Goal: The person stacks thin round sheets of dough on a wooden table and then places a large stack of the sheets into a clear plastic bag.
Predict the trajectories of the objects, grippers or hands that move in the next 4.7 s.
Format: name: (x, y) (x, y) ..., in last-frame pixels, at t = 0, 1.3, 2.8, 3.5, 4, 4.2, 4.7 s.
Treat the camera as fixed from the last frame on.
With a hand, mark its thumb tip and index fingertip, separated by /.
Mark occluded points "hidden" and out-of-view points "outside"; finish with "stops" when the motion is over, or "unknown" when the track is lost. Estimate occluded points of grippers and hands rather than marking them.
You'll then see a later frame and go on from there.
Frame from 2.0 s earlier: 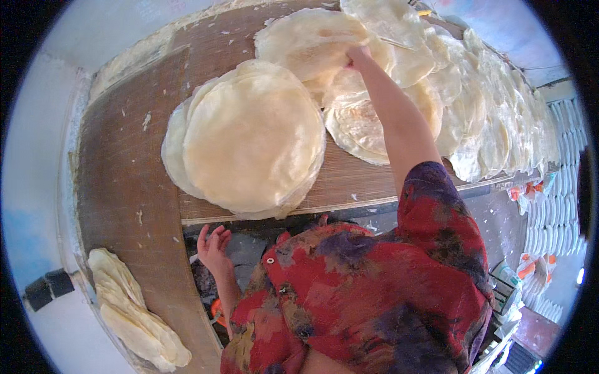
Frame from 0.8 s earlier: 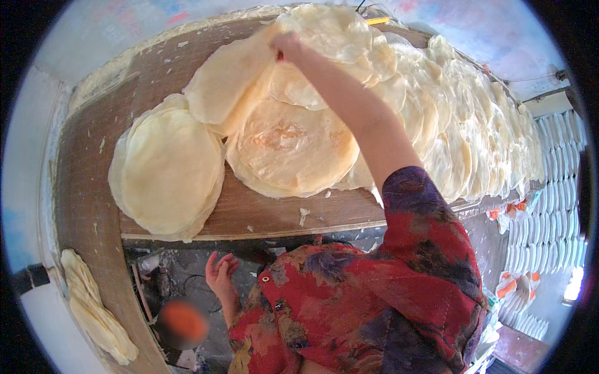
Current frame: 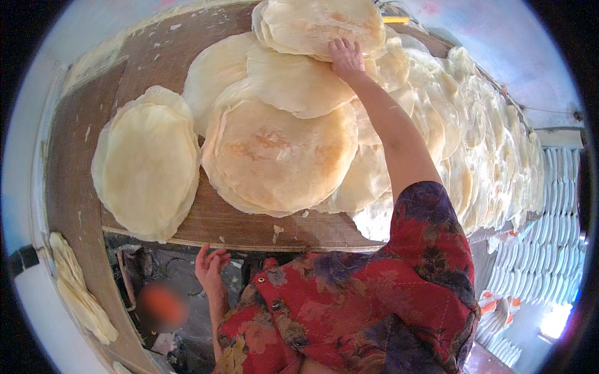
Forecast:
thin round dough sheets: (320, 25) (325, 48) (338, 80) (355, 52) (358, 102) (355, 99) (371, 177)
stack of browned dough sheets: (280, 150) (277, 142) (147, 169) stops
left hand: (215, 257)/(208, 245) (228, 200)/(234, 189) (141, 327)/(138, 321) (255, 273)/(247, 263) (290, 256)/(284, 246) (303, 246)/(299, 236) (306, 212)/(315, 201)
right hand: (335, 60)/(329, 44) (322, 83)/(308, 72) (262, 266)/(266, 263) (352, 75)/(350, 72) (356, 136)/(349, 122) (361, 116)/(358, 109) (344, 210)/(340, 196)

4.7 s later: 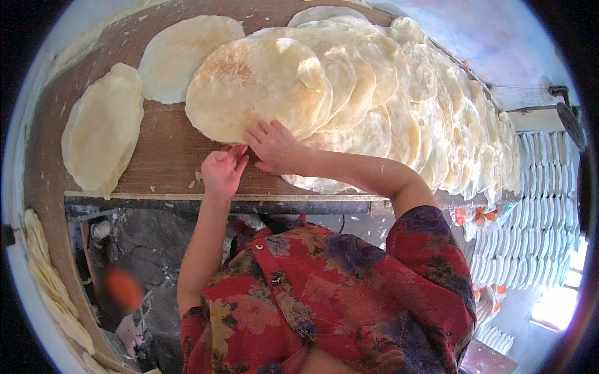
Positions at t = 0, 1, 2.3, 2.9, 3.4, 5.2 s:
thin round dough sheets: (257, 89) (310, 73) (265, 124) hidden (102, 134) (139, 125)
stack of pale dough sheets: hidden hidden hidden (267, 110) (267, 110) (396, 144)
left hand: (221, 152)/(232, 143) (271, 123)/(283, 115) (264, 112)/(262, 91) (55, 327)/(54, 320) (113, 171)/(121, 165) (327, 126)/(321, 118)
right hand: (260, 150)/(254, 134) (313, 112)/(308, 95) (326, 154)/(324, 141) (239, 203)/(235, 199) (271, 225)/(272, 222) (400, 173)/(394, 178)

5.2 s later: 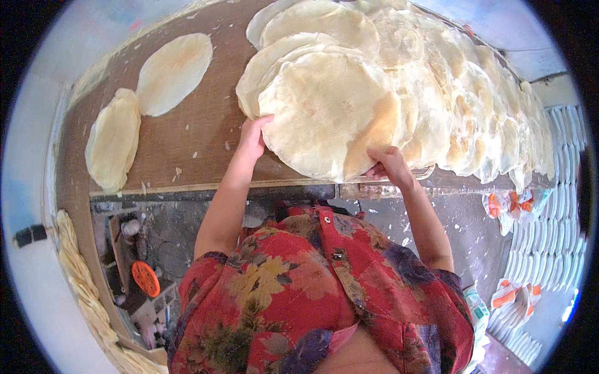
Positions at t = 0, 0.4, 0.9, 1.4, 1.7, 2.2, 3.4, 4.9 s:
stack of pale dough sheets: (328, 114) (189, 114) (174, 136) stops
bunch of round dough sheets: (320, 26) (320, 26) (322, 39) (325, 38) outside (304, 20) (343, 18) (388, 116)
left hand: (272, 113)/(273, 106) (120, 153)/(126, 146) (265, 144)/(256, 126) (277, 140)/(274, 124) (268, 147)/(264, 131) unknown
right hand: (371, 151)/(367, 158) (372, 135)/(372, 144) (362, 44)/(375, 40) (357, 28)/(358, 25) outside (336, 34)/(350, 28) outside (438, 126)/(443, 133)

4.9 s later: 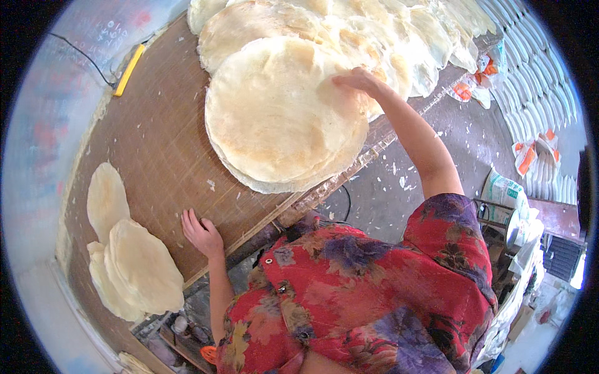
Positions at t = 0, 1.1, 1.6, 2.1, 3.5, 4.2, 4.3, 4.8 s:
bunch of round dough sheets: (284, 110) (107, 268) (152, 274) stops
bunch of round dough sheets: (257, 23) (257, 23) (257, 23) (268, 27) (244, 27) (278, 71) (282, 31) (293, 57)
left hand: (202, 220)/(191, 211) (207, 212)/(190, 204) (205, 215)/(192, 207) (290, 176)/(281, 172) (300, 133)/(300, 131) (313, 125)/(296, 115) (309, 127)/(294, 118) (291, 108)/(292, 103)
right hand: (337, 81)/(350, 80) (108, 263)/(118, 255) (303, 75)/(298, 70) (282, 66)/(272, 53) (274, 9)/(272, 12) (311, 53)/(302, 51) outside (320, 99)/(302, 81)

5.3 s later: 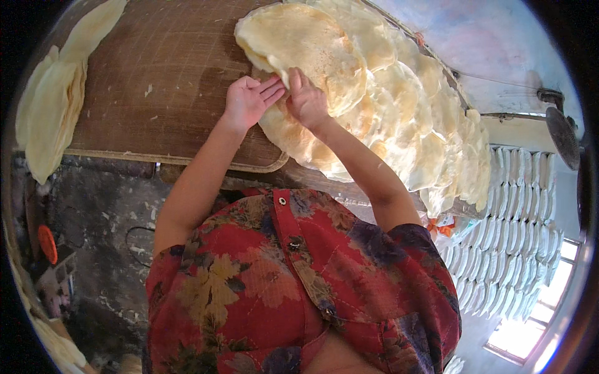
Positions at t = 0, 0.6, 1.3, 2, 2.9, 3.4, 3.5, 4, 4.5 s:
bunch of round dough sheets: (301, 54) (341, 73) (301, 70) (97, 105) stops
bunch of large dough sheets: hidden hidden hidden (333, 119) (336, 33) outside outside (349, 103) (355, 97)
left hand: (257, 82)/(267, 75) (255, 109)/(265, 110) (302, 55)/(302, 43) (170, 120)/(164, 101) (286, 117)/(295, 98) (280, 118)/(286, 99) (287, 117)/(294, 98) (282, 116)/(285, 99) (305, 78)/(288, 75)
right hand: (283, 94)/(292, 77) (339, 132)/(333, 127) (285, 194)/(282, 187) (386, 112)/(389, 109) (378, 53)/(374, 60) outside outside (396, 119)/(405, 117) (401, 114)/(399, 111)

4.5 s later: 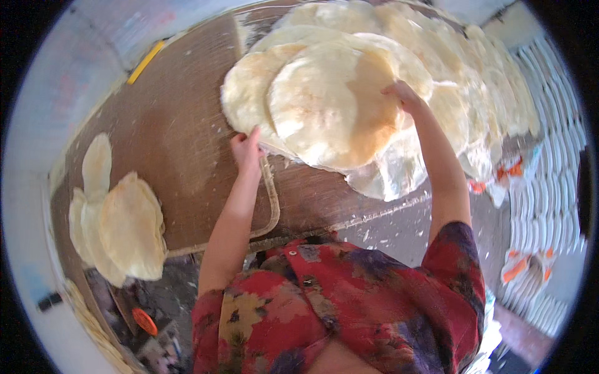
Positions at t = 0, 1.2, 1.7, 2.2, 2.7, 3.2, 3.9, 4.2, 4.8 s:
bunch of large dough sheets: (332, 105) (165, 183) (163, 212) stops
thin whitish dough sheets: (391, 173) (391, 173) (391, 173) (406, 146) (456, 52) (388, 79) (385, 20) (370, 30) (368, 37)
left hand: (263, 128)/(253, 131) (202, 254)/(198, 248) (289, 259)/(291, 249) (366, 195)/(371, 178) (366, 148)/(363, 141) (363, 116)/(365, 110) (346, 110)/(342, 107) (341, 112)/(342, 111) (345, 85)/(348, 81)
right hand: (387, 92)/(385, 89) (136, 95)/(151, 72) (352, 187)/(350, 176) (388, 187)/(379, 171) (476, 26)/(475, 25) (385, 116)/(381, 103) (391, 36)/(391, 29) (382, 64)/(378, 48) (385, 56)/(383, 53)

